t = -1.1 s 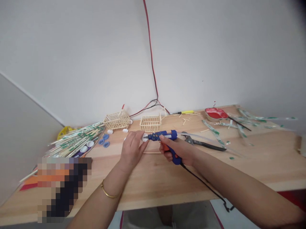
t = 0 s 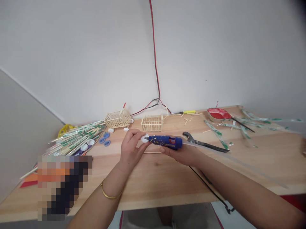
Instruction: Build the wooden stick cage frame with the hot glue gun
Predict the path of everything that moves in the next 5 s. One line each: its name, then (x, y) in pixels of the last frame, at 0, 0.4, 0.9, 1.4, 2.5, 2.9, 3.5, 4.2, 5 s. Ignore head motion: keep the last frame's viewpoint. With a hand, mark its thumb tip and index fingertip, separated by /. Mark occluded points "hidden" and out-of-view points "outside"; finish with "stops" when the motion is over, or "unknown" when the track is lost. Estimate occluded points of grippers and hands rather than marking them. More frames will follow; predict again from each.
blue hot glue gun: (165, 141) (163, 147) (165, 141) (168, 140) (167, 139) (167, 138) (168, 137) (167, 137) (170, 140)
white bottle cap: (145, 138) (148, 137) (148, 138) (145, 137) (123, 130) (127, 136) (127, 138) (127, 138) hidden
white bottle cap: (91, 142) (91, 142) (91, 142) (91, 142) (91, 142) (91, 142) (96, 136) (101, 129) (140, 134)
left hand: (149, 140)/(147, 134) (148, 142)/(150, 135) (149, 143)/(150, 133) (147, 141)/(147, 130) (127, 130)/(126, 126) (128, 136)/(131, 132) (89, 136)/(87, 134) (99, 127)/(98, 126) (139, 136)/(144, 129)
right hand: (159, 148)/(155, 143) (159, 155)/(168, 152) (161, 148)/(164, 147) (162, 146)/(161, 142) (162, 145)/(161, 143) (163, 143)/(162, 142) (164, 142)/(163, 141) (164, 143)/(164, 144) (165, 147)/(165, 148)

